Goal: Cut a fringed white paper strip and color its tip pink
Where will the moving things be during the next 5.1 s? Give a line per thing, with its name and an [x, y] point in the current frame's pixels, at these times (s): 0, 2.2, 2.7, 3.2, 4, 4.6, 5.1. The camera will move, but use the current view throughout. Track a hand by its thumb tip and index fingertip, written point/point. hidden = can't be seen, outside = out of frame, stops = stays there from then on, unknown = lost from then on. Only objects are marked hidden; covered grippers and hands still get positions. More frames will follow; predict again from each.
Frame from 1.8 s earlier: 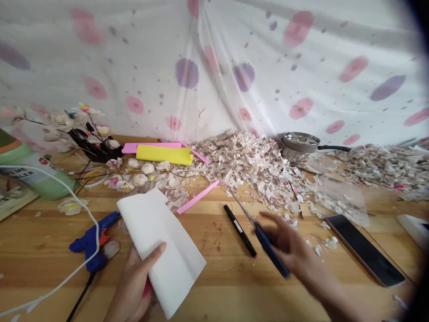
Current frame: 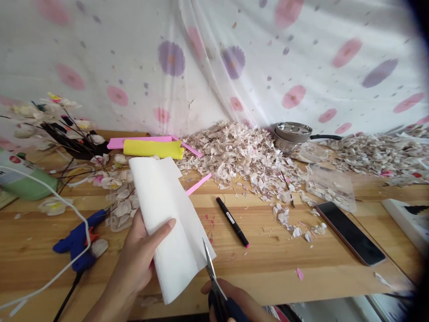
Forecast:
blue-handled scissors: hidden hidden [235, 266] [233, 299] [229, 288] [232, 286] [237, 289]
folded white paper sheet: [169, 228] [168, 223] [167, 247] [164, 264] [169, 273] stops
left hand: [178, 216]/[161, 199] [172, 211]/[159, 200] [175, 233]/[176, 212] [170, 255]/[187, 222] [180, 260]/[198, 239] [180, 258]/[198, 237] [184, 247]/[196, 237]

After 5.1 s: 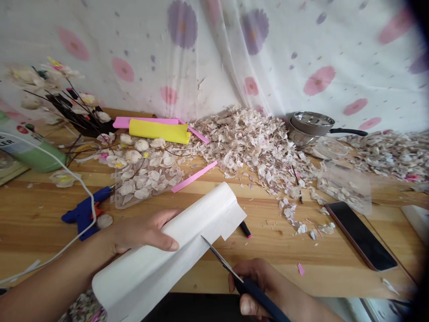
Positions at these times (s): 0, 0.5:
left hand: [186, 232]/[198, 222] [182, 240]/[199, 220]

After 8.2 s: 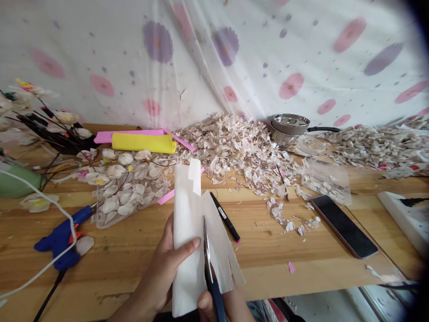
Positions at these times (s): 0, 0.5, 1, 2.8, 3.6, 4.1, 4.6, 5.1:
blue-handled scissors: hidden [209, 276] hidden [197, 305] hidden hidden [200, 285] [206, 287]
folded white paper sheet: [192, 240] [186, 231] [174, 258] [160, 255] [164, 243] [169, 243] [170, 241] [171, 249]
pink marker cap: hidden hidden hidden [135, 283] [148, 293] [154, 293] [155, 295] [156, 299]
left hand: [201, 233]/[187, 211] [192, 226]/[178, 204] [176, 226]/[175, 221] [166, 235]/[171, 237] [173, 238]/[181, 240] [179, 236]/[186, 234] [181, 237]/[187, 237] [182, 237]/[186, 241]

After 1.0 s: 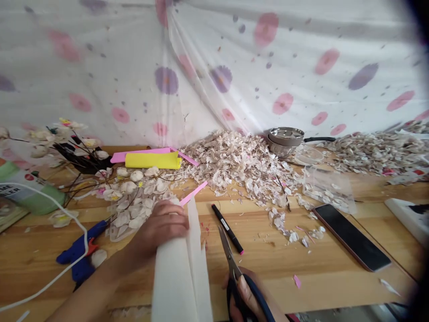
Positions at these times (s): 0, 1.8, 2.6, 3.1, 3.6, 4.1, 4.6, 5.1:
blue-handled scissors: hidden [201, 313] hidden hidden [204, 294] [209, 294] [211, 285] [209, 285]
folded white paper sheet: [180, 267] [167, 266] [171, 254] [175, 253] [176, 251] [177, 259] [171, 257] [178, 261]
pink marker cap: hidden [144, 293] [156, 303] [161, 302] [163, 303] [163, 306] [156, 306] [165, 307]
left hand: [181, 236]/[181, 231] [173, 246]/[177, 249] [179, 249]/[186, 251] [184, 247]/[190, 245] [186, 247]/[191, 247] [187, 247]/[191, 252] [187, 249]/[187, 246] [193, 253]/[191, 249]

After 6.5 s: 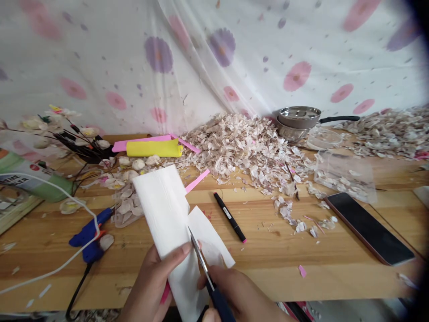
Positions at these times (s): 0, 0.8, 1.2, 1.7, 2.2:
blue-handled scissors: [210, 284] [210, 279] [210, 275] [209, 276] hidden
folded white paper sheet: [171, 235] [175, 234] [181, 231] [179, 231] [148, 225]
pink marker cap: [165, 292] [171, 292] [170, 292] [170, 292] [147, 277]
left hand: [194, 245]/[192, 240] [193, 239]/[194, 233] [193, 238]/[197, 241] [193, 236]/[198, 242] [171, 228]/[167, 217]
right hand: outside/[194, 288] [199, 320]/[196, 289] [200, 318]/[193, 284] [199, 309]/[196, 286] unknown

